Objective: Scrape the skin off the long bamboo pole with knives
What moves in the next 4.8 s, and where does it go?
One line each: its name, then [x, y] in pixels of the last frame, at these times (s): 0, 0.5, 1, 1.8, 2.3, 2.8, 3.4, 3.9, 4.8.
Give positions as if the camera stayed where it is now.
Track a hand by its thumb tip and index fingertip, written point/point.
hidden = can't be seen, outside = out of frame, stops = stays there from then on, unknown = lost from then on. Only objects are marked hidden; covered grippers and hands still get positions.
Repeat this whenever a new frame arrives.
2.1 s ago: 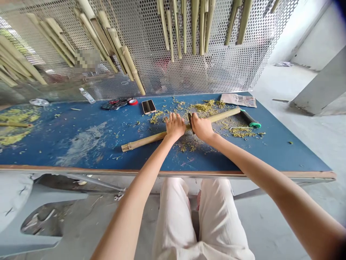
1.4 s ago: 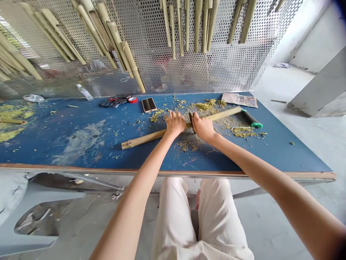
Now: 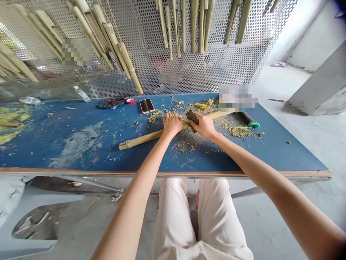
left hand: [180, 116]/[176, 118] [180, 115]/[177, 117] [179, 115]/[177, 117] [178, 113]/[175, 116] [178, 112]/[175, 115] [177, 112]/[174, 113] [177, 109]/[175, 114] [177, 108]/[175, 113] [176, 109]/[174, 111]

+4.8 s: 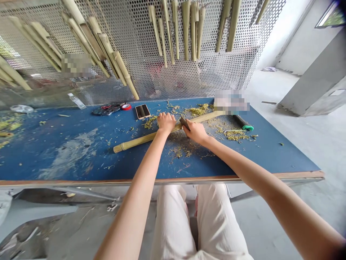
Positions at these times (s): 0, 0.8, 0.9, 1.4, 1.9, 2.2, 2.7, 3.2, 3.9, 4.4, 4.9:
left hand: [172, 115]/[170, 116] [173, 119]/[171, 118] [173, 120]/[171, 118] [174, 120]/[172, 119] [176, 121]/[174, 121] [176, 122]/[172, 120] [178, 125]/[175, 123] [177, 124]/[174, 122] [173, 121]/[172, 120] [172, 120]/[171, 120] [170, 117]/[171, 119]

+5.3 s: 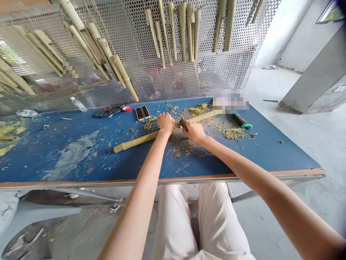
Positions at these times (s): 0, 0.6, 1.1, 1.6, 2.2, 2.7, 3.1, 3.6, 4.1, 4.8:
long bamboo pole: [176, 126] [176, 126] [177, 127] [177, 128] [178, 128] [179, 129] [179, 130] [181, 131] [182, 133] [180, 130]
left hand: [169, 117]/[169, 118] [171, 115]/[169, 117] [171, 117]/[169, 118] [170, 117]/[169, 119] [171, 118]/[170, 119] [172, 120]/[171, 120] [173, 122]/[172, 121] [175, 123]/[173, 123] [178, 126]/[175, 125] [175, 123]/[173, 122]

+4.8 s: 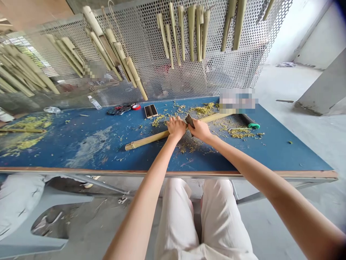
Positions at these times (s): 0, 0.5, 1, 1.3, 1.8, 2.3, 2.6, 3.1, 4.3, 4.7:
long bamboo pole: [186, 128] [185, 127] [183, 125] [183, 125] [182, 124] [181, 123] [181, 123] [182, 124] [186, 128] [188, 129]
left hand: [182, 121]/[179, 120] [179, 118]/[178, 117] [178, 117]/[177, 115] [177, 116]/[176, 115] [177, 115]/[175, 114] [177, 114]/[174, 112] [177, 114]/[173, 112] [177, 115]/[175, 114] [183, 121]/[180, 121] [184, 123]/[182, 124]

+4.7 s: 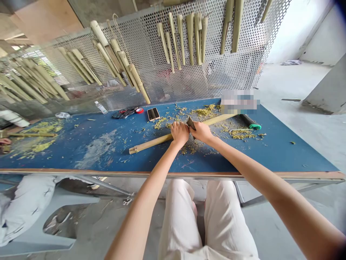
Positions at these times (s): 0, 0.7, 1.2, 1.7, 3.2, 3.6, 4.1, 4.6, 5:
left hand: [185, 125]/[183, 126] [182, 126]/[180, 124] [179, 123]/[177, 123] [177, 123]/[176, 122] [185, 130]/[181, 127] [186, 131]/[183, 130] [184, 129]/[180, 124] [183, 128]/[179, 124] [182, 126]/[179, 124]

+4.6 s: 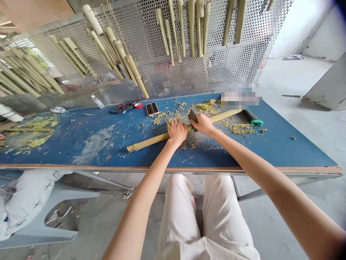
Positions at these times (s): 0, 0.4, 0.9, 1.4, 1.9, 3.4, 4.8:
long bamboo pole: [189, 128] [188, 128] [188, 127] [186, 125] stops
left hand: [183, 123]/[178, 119] [182, 121]/[178, 119] [180, 120]/[177, 117] [178, 117]/[176, 116] [177, 115]/[175, 116] [175, 113]/[173, 114] [177, 115]/[177, 116]

